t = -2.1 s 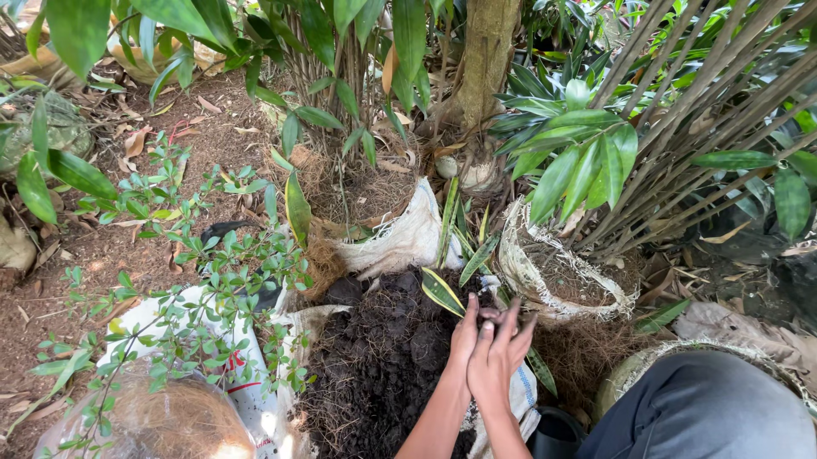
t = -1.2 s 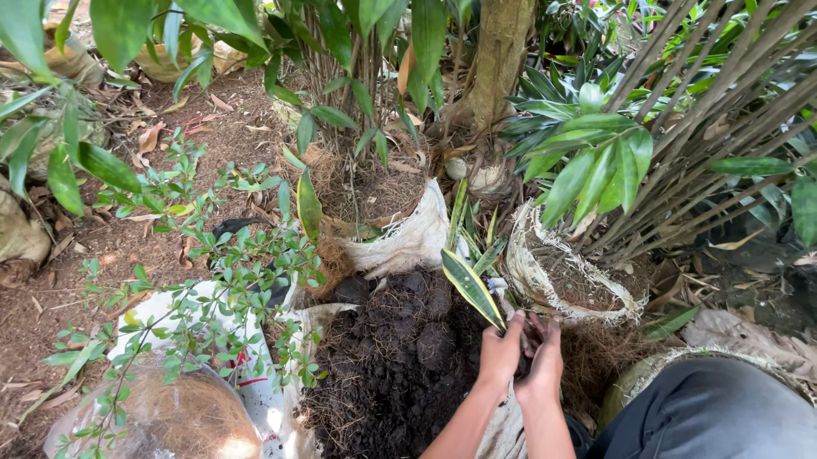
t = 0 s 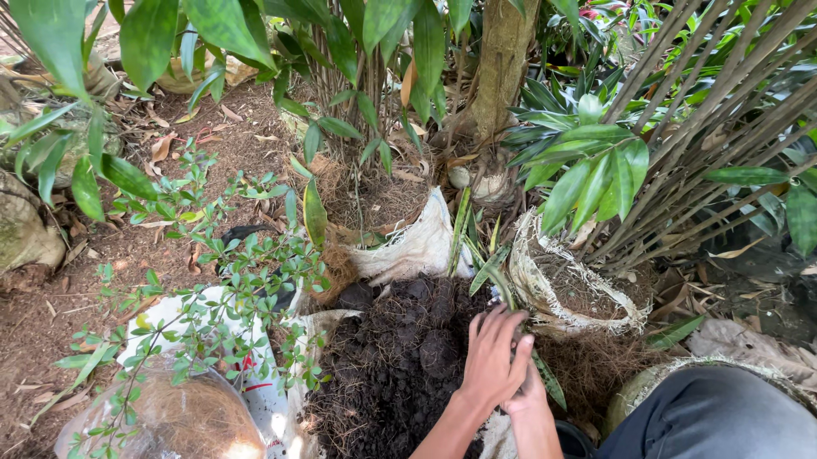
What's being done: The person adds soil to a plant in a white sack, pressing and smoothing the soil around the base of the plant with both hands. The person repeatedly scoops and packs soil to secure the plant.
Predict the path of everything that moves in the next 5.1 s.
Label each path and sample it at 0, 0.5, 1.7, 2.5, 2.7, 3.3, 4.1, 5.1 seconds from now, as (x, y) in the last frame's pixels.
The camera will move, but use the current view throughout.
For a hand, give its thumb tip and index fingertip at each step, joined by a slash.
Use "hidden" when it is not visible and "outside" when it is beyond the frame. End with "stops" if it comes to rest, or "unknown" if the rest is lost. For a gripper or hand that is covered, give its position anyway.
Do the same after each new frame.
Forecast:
small snake plant with soil root ball: (514, 321) (517, 334) (502, 326) (506, 329) (510, 337) (496, 325) (463, 310) (467, 307)
left hand: (527, 335)/(522, 312) (523, 367)/(523, 333) (502, 343)/(505, 313) (506, 322)/(498, 298) (492, 315)/(485, 296) (481, 310)/(514, 326) (468, 297)/(476, 322) (446, 287)/(482, 319)
right hand: (522, 336)/(503, 331) (519, 343)/(502, 334) (503, 350)/(488, 338) (509, 343)/(495, 344) (506, 340)/(496, 348) (509, 329)/(512, 312) (521, 324)/(509, 319) (482, 337)/(483, 336)

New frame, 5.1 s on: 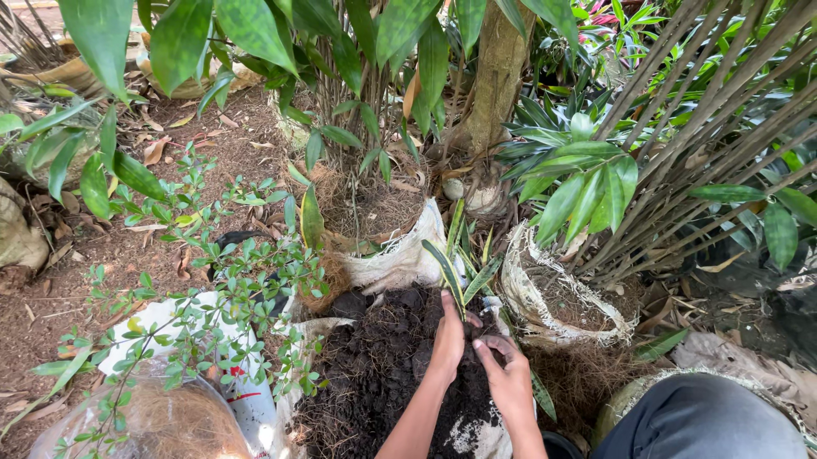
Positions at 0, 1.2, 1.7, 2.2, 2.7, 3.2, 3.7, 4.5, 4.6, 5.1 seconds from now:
small snake plant with soil root ball: (463, 315) (471, 311) (480, 315) (475, 315) (478, 311) (490, 318) (496, 322) stops
left hand: (444, 294)/(478, 327) (451, 294)/(486, 324) (464, 298)/(493, 328) (456, 296)/(491, 323) (485, 301)/(503, 314) (491, 304)/(522, 324) (500, 308)/(527, 331) (503, 306)/(535, 331) (504, 307)/(534, 331) (495, 303)/(523, 322)
right hand: (479, 344)/(479, 343) (490, 346)/(494, 339) (494, 347)/(501, 343) (517, 342)/(509, 349) (535, 342)/(534, 338) (513, 342)/(523, 337) (498, 348)/(509, 337) (522, 344)/(517, 347) (529, 344)/(523, 347) (609, 354)/(583, 350)

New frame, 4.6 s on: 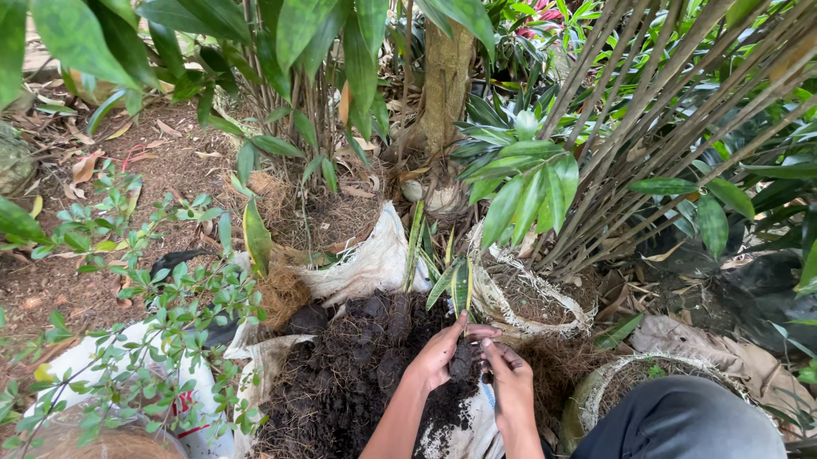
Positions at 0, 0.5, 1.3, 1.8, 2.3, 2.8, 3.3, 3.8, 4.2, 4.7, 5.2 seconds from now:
small snake plant with soil root ball: (461, 325) (455, 323) (440, 310) (429, 305) (381, 280) (375, 284) (373, 288) (375, 287) (377, 287) (375, 286) (387, 283)
left hand: (461, 310)/(492, 332) (453, 307)/(483, 323) (439, 304)/(459, 315) (421, 302)/(441, 306) (376, 279)/(395, 281) (370, 281)/(389, 284) (369, 283)/(386, 289) (369, 283)/(389, 288) (372, 283)/(390, 289) (371, 284)/(391, 289) (382, 278)/(402, 284)
right hand: (489, 345)/(484, 348) (566, 348)/(542, 346) (453, 350)/(457, 338) (473, 343)/(472, 342) (396, 443)/(417, 419) (402, 436)/(409, 428) (409, 428)/(411, 425) (403, 448)/(409, 441) (399, 452)/(409, 434) (401, 437)/(405, 433) (454, 382)/(454, 376)

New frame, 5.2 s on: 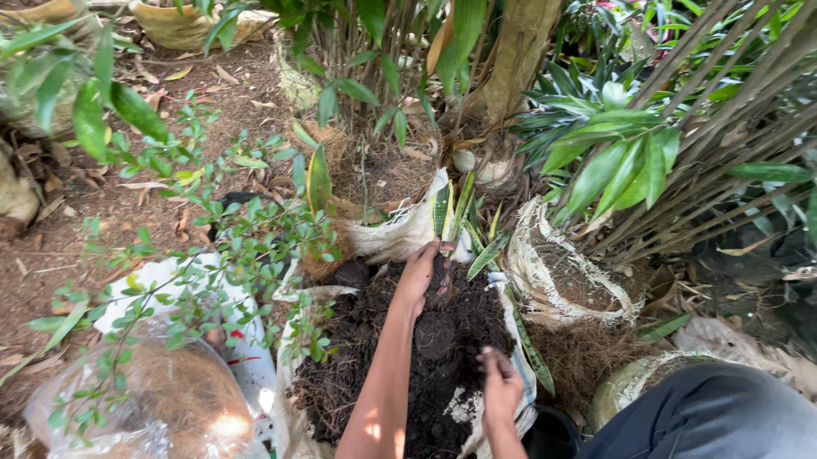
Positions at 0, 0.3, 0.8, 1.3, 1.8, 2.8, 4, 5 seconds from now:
right hand: (488, 351)/(487, 346) (591, 341)/(581, 347) (469, 359)/(472, 350) (446, 358)/(458, 344) (448, 359)/(455, 356) (481, 343)/(477, 344) (547, 328)/(596, 336) (472, 357)/(482, 356)

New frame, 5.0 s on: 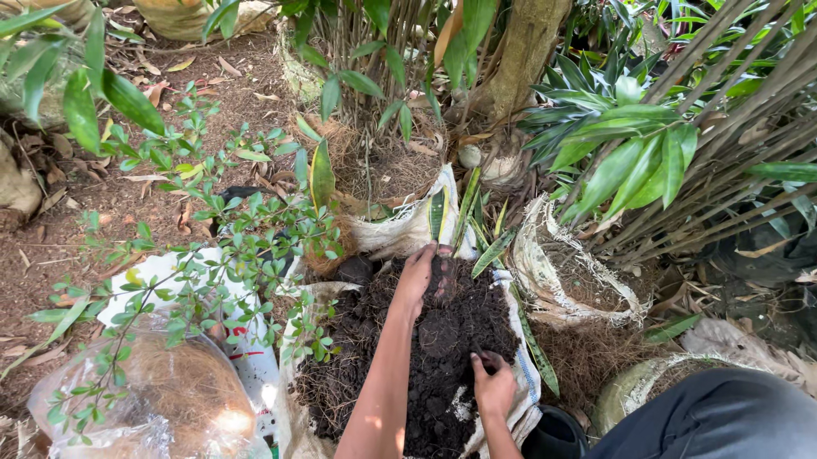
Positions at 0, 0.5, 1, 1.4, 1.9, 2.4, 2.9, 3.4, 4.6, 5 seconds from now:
small snake plant with soil root ball: (437, 247) (437, 248) (452, 260) (484, 306) (475, 295) (480, 290) (486, 296) (491, 298) (458, 270) (448, 254)
left hand: (433, 243)/(450, 250) (433, 245)/(449, 252) (460, 260)/(466, 268) (501, 327)/(490, 317) (492, 307)/(482, 302) (499, 296)/(487, 292) (504, 298)/(499, 302) (510, 304)/(505, 305) (473, 283)/(464, 271) (464, 264)/(458, 255)
right hand: (476, 358)/(485, 356) (488, 350)/(489, 350) (497, 339)/(497, 338) (505, 331)/(501, 330) (516, 328)/(512, 328) (552, 321)/(575, 316) (511, 326)/(510, 319) (517, 328)/(511, 327) (512, 338)/(513, 333) (459, 379)/(468, 357)

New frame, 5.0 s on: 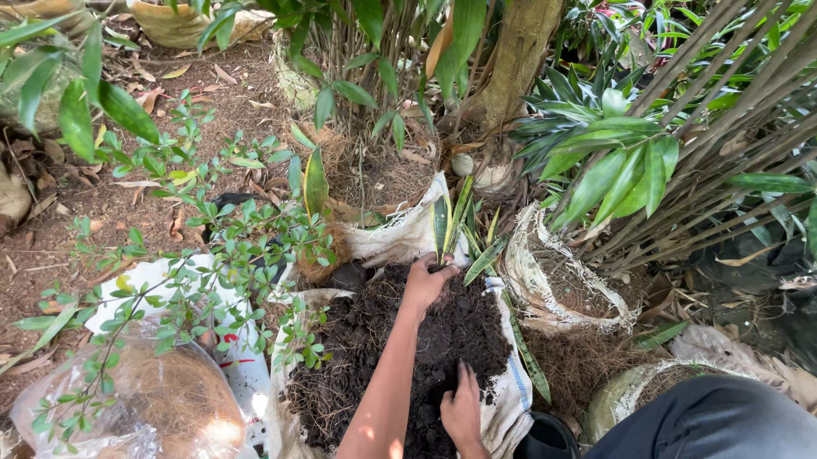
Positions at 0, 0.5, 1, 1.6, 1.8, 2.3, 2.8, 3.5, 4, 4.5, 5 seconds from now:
small snake plant with soil root ball: (439, 261) (436, 261) (435, 262) (433, 262) (434, 263) (436, 262) (437, 264) (428, 266) (429, 268) (421, 278) (433, 283)
handful of dark soil: hidden hidden hidden hidden hidden hidden hidden hidden (420, 414) (436, 396) (450, 377)
left hand: (455, 271)/(449, 262) (452, 268)/(448, 258) (452, 269)/(447, 259) (452, 269)/(447, 260) (453, 269)/(448, 259) (454, 269)/(451, 259) (454, 271)/(450, 263) (446, 273)/(442, 261) (446, 273)/(443, 265) (438, 281)/(435, 274) (451, 289)/(447, 279)
right hand: (451, 386)/(460, 364) (425, 402)/(453, 364) (427, 392)/(446, 376) (447, 379)/(451, 379) (455, 372)/(458, 374) (480, 357)/(477, 357) (554, 337)/(591, 361) (407, 410)/(437, 383) (405, 423)/(427, 395) (455, 374)/(436, 378) (465, 362)/(452, 358)

